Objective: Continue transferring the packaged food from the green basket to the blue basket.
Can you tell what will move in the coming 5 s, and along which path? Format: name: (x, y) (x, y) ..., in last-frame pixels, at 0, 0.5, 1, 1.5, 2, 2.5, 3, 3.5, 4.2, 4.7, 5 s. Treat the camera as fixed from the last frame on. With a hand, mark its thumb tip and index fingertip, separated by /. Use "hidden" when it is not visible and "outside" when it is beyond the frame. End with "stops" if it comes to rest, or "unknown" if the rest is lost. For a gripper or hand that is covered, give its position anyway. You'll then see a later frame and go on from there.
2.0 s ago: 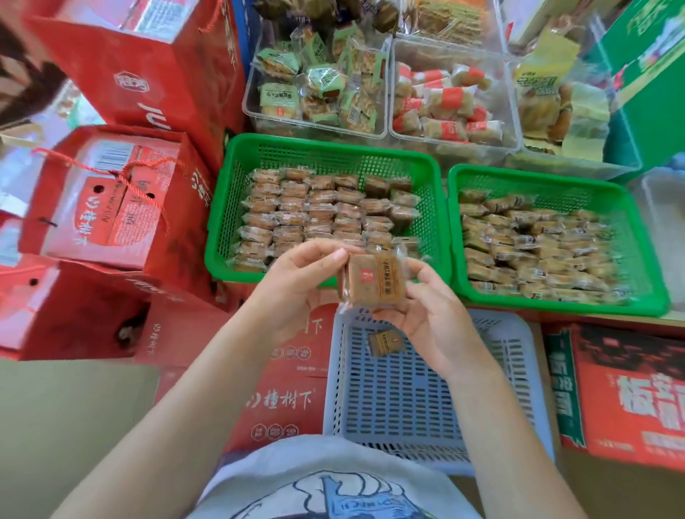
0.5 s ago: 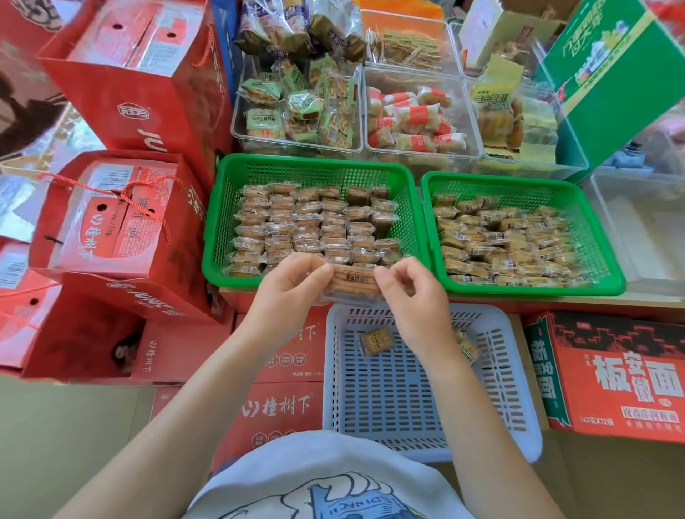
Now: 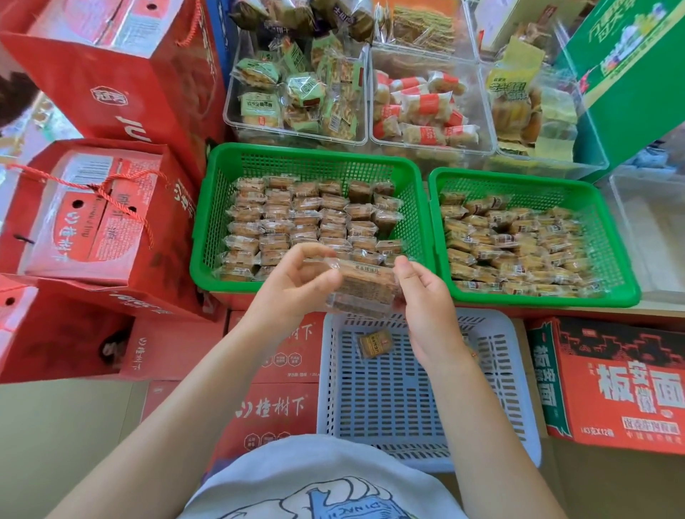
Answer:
wrapped brown cracker packet: (364, 285) (386, 199) (363, 191) (359, 188) stops
wrapped brown cracker packet: (361, 211) (361, 211) (361, 211) (361, 211) (357, 199) (381, 191) (377, 267) (359, 309) (359, 292) (348, 291) (360, 282)
left hand: (343, 273)/(338, 264) (331, 217)/(328, 203) (346, 227)/(342, 202) (346, 228)/(342, 202) (346, 230)/(342, 203) (351, 219)/(345, 203) (350, 238)/(370, 230) (322, 281)/(344, 284) (323, 292)/(318, 305) (309, 275)/(314, 296) (344, 269)/(340, 259)
right hand: (398, 255)/(379, 274) (384, 199)/(394, 191) (377, 192)/(373, 175) (369, 205)/(356, 185) (376, 212)/(369, 207) (411, 187)/(408, 188) (415, 252)/(399, 251) (395, 293)/(392, 291) (432, 281)/(411, 290) (390, 281)/(384, 300) (400, 251)/(383, 276)

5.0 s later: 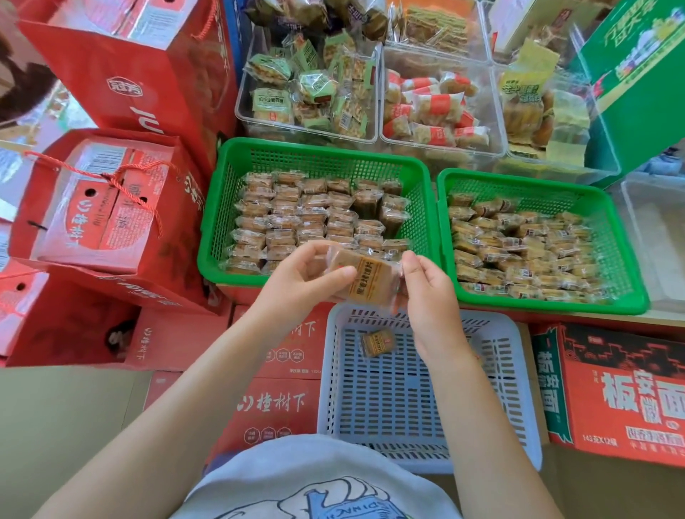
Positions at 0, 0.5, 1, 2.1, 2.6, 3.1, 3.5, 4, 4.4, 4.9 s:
wrapped brown cracker packet: (366, 278) (392, 191) (367, 193) stops
wrapped brown cracker packet: (369, 227) (369, 227) (369, 227) (387, 202) (380, 268) (380, 299) (373, 311) (378, 296) (359, 275) (394, 217)
left hand: (351, 265)/(347, 255) (332, 204)/(339, 197) (353, 236)/(349, 210) (359, 234)/(353, 200) (360, 248)/(368, 240) (318, 267)/(349, 278) (352, 299)/(345, 257) (359, 292)/(354, 265) (330, 253)/(351, 264) (339, 251)/(333, 239)
right hand: (407, 249)/(389, 273) (394, 200)/(403, 190) (384, 219)/(375, 215) (405, 207)/(406, 211) (416, 246)/(400, 244) (424, 284)/(381, 286) (403, 299)/(394, 286) (415, 292)/(406, 323) (387, 269)/(384, 292) (400, 229)/(401, 208)

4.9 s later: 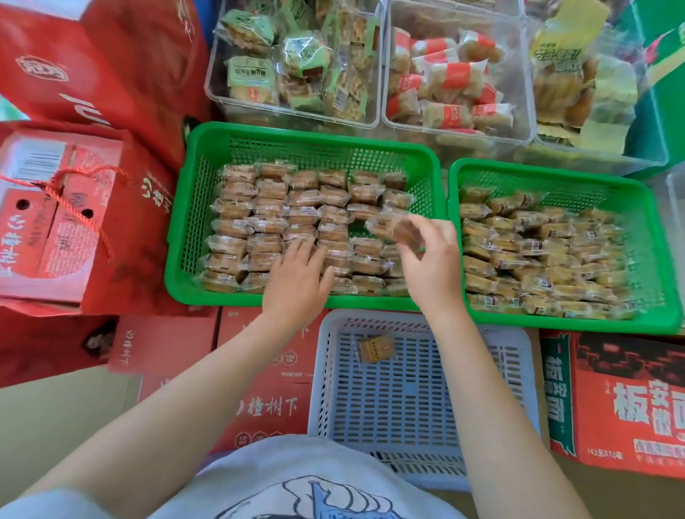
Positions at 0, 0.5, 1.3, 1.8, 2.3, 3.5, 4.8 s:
wrapped brown cracker packet: (395, 228) (364, 228) stops
wrapped brown cracker packet: (367, 246) (367, 246) (367, 254) (374, 246) (399, 240) (385, 427) (352, 316)
left hand: (331, 264)/(324, 246) (332, 271)/(326, 251) (330, 272)/(326, 251) (344, 277)/(347, 253) (364, 282)/(348, 240) (320, 400)/(352, 389) (314, 298)/(309, 330)
right hand: (401, 244)/(404, 218) (371, 235)/(370, 234) (395, 255)/(388, 244) (398, 241)/(391, 243) (438, 245)/(423, 243) (433, 406)/(424, 403) (386, 305)/(385, 332)

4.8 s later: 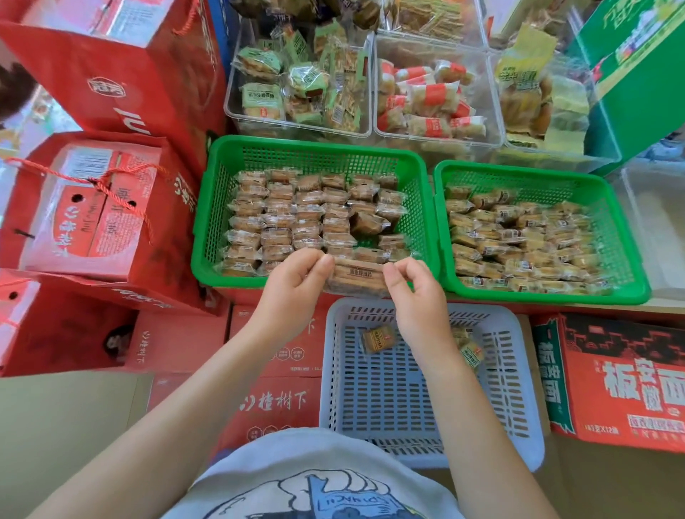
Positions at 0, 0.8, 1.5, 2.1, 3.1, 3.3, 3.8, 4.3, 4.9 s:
wrapped brown cracker packet: (359, 275) (374, 235) (368, 236) stops
wrapped brown cracker packet: (367, 255) (367, 255) (367, 255) (370, 246) (370, 332) (374, 350) (346, 337) (341, 331) (348, 320)
left hand: (327, 257)/(324, 283) (347, 255)/(343, 242) (351, 261)/(347, 240) (352, 264)/(344, 253) (330, 303)/(368, 305) (332, 324)/(363, 335) (355, 372)/(365, 327) (347, 366)/(349, 317) (357, 357)/(358, 313)
right hand: (386, 264)/(387, 288) (391, 241)/(387, 219) (377, 252)/(386, 249) (385, 249)/(383, 249) (404, 320)/(393, 312) (406, 331)/(397, 329) (357, 344)/(364, 354) (365, 342)/(372, 351) (375, 329)/(367, 341)

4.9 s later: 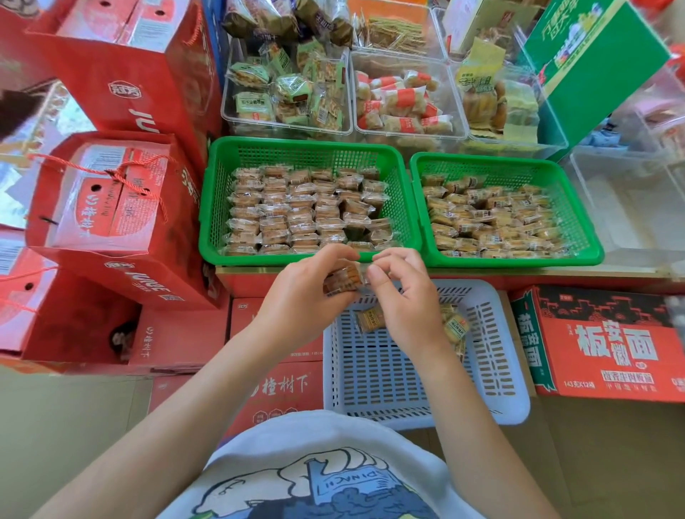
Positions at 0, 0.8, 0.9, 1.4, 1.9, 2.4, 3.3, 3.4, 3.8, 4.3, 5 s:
wrapped brown cracker packet: (345, 279) (349, 334) stops
wrapped brown cracker packet: (360, 246) (360, 246) (360, 246) (360, 246) (357, 248) (370, 228) (371, 243) (366, 244) (358, 235) (365, 222) (381, 214)
left hand: (355, 294)/(354, 255) (325, 292)/(325, 246) (324, 292)/(324, 245) (328, 293)/(326, 243) (326, 294)/(327, 242) (328, 293)/(326, 242) (339, 231)/(348, 225) (334, 227)/(339, 222) (317, 215)/(321, 219) (313, 205)/(317, 209) (339, 203)/(346, 211)
right hand: (369, 267)/(363, 277) (385, 311)/(382, 309) (384, 309)/(378, 310) (377, 227)/(371, 227) (372, 245)/(370, 249) (385, 223)/(382, 229) (393, 221)/(383, 219) (393, 224)/(383, 223) (393, 218)/(386, 214) (417, 200)/(408, 209) (426, 196)/(421, 198)

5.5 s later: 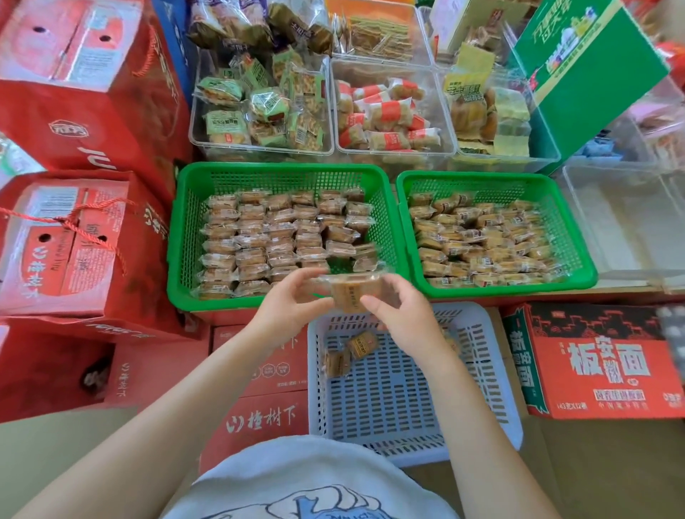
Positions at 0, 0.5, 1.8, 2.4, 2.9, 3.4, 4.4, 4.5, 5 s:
wrapped brown cracker packet: (354, 291) (353, 271) (314, 283) hidden hidden hidden hidden hidden hidden
wrapped brown cracker packet: hidden hidden (343, 276) (322, 258) (312, 302) (341, 288) (330, 286) (328, 290) (324, 292)
left hand: (333, 300)/(329, 272) (298, 312)/(301, 280) (292, 317)/(291, 282) (300, 304)/(290, 273) (304, 266)/(311, 272) (297, 267)/(324, 260) (288, 268)/(294, 288) (289, 271)/(295, 291) (294, 280)/(300, 293)
right hand: (363, 294)/(370, 277) (365, 277)/(357, 260) (329, 279)/(334, 284) (344, 258)/(338, 260) (330, 264)/(319, 264) (373, 258)/(361, 258) (394, 251)/(371, 257) (362, 264)/(357, 264) (348, 283)/(350, 284)

